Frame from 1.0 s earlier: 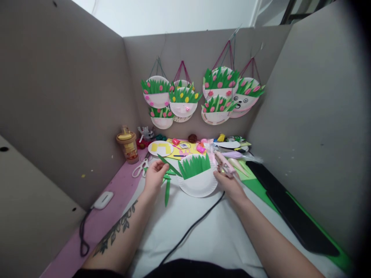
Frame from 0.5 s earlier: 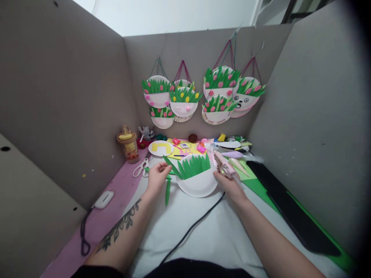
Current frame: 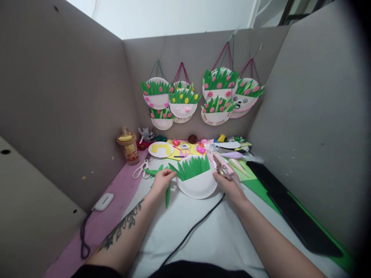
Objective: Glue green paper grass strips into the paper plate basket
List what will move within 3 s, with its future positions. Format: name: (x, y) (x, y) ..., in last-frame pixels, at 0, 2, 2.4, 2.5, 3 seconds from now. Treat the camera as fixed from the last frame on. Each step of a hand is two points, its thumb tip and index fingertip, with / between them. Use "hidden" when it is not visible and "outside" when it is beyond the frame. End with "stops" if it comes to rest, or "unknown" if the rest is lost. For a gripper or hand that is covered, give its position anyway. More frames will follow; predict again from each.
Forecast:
pink hot glue gun: (224, 165) (228, 166) (227, 166) (227, 166) (232, 164)
left hand: (176, 173)/(174, 175) (186, 182)/(180, 171) (184, 179)/(178, 169) (179, 172)/(174, 166) (180, 173)/(178, 172)

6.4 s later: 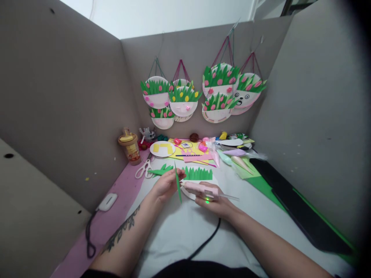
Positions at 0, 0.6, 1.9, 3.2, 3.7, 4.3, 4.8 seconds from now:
pink hot glue gun: (202, 191) (202, 193) (228, 164) stops
green paper grass strip: (178, 182) (177, 181) (174, 176) (171, 168) (171, 168) (177, 170) (178, 171)
left hand: (182, 172)/(179, 173) (180, 170)/(178, 171) (176, 169)/(174, 170) (171, 165)/(167, 166) (171, 165)/(168, 167) (180, 174)/(178, 176) (181, 176)/(177, 179)
right hand: (197, 199)/(201, 198) (197, 201)/(197, 202) (217, 174)/(219, 173) stops

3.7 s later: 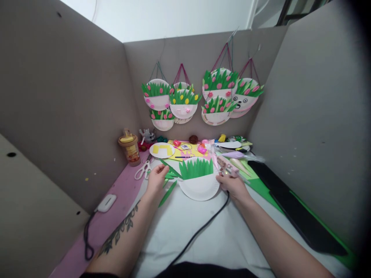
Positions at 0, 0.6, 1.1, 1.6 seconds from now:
green paper grass strip: (171, 169) (177, 172) (178, 172) (177, 169)
left hand: (171, 167)/(167, 168) (179, 176)/(177, 178) (180, 177)/(177, 181) (179, 173)/(177, 175)

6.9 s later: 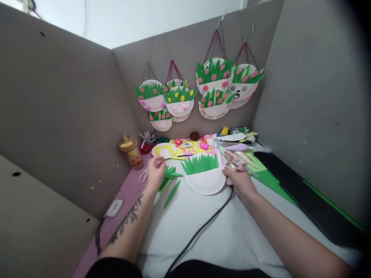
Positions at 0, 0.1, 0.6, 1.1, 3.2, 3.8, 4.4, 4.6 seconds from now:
paper plate basket with green grass: (205, 175) (204, 175) (201, 176) (201, 177) (200, 181) stops
pink hot glue gun: (235, 161) (235, 162) (231, 162) (230, 161) hidden (204, 192) (204, 194) (204, 195)
green paper grass strip: (172, 194) (172, 194) (173, 191) (175, 186) (179, 183) (178, 182) (174, 179) (173, 179)

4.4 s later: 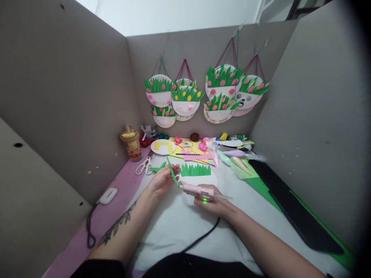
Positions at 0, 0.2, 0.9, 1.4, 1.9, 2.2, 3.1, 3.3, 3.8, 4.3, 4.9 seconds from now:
pink hot glue gun: (201, 192) (200, 193) (217, 176) (227, 167) (230, 166) (229, 166) (225, 168) stops
green paper grass strip: (173, 174) (172, 174) (172, 170) (174, 175) (167, 163) (168, 162) (177, 165) (178, 165) (180, 166) stops
left hand: (175, 167)/(173, 167) (174, 166)/(173, 166) (174, 168)/(174, 168) (177, 170)/(176, 171) (170, 163)/(168, 162) (171, 165)/(170, 164) (177, 169)/(177, 172) (178, 167)/(179, 170) (179, 169)/(180, 172) stops

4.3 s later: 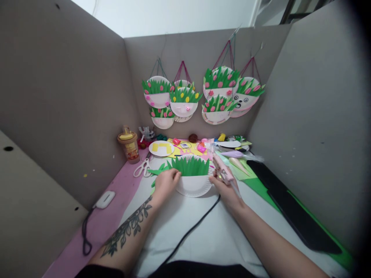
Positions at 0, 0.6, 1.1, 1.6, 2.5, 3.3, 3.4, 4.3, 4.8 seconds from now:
pink hot glue gun: (223, 169) (223, 170) (226, 168) (226, 168) (223, 168) (212, 178) (207, 182) (201, 190) (201, 194)
green paper grass strip: hidden hidden hidden (162, 167) (162, 155) (170, 174) (174, 173) (177, 179) (173, 176)
left hand: (178, 173)/(179, 176) (178, 173)/(178, 177) (159, 164)/(159, 169) (162, 172)/(163, 170) (154, 161)/(153, 161) (169, 165)/(169, 166) (173, 167)/(172, 166) (179, 173)/(177, 170) (175, 169)/(172, 166)
right hand: (211, 176)/(215, 169) (211, 176)/(215, 171) (212, 174)/(215, 174) (214, 175)/(218, 173) (214, 178)/(215, 176) (204, 186)/(200, 171) (201, 192)/(195, 174) (197, 199)/(195, 199) (197, 203)/(194, 203)

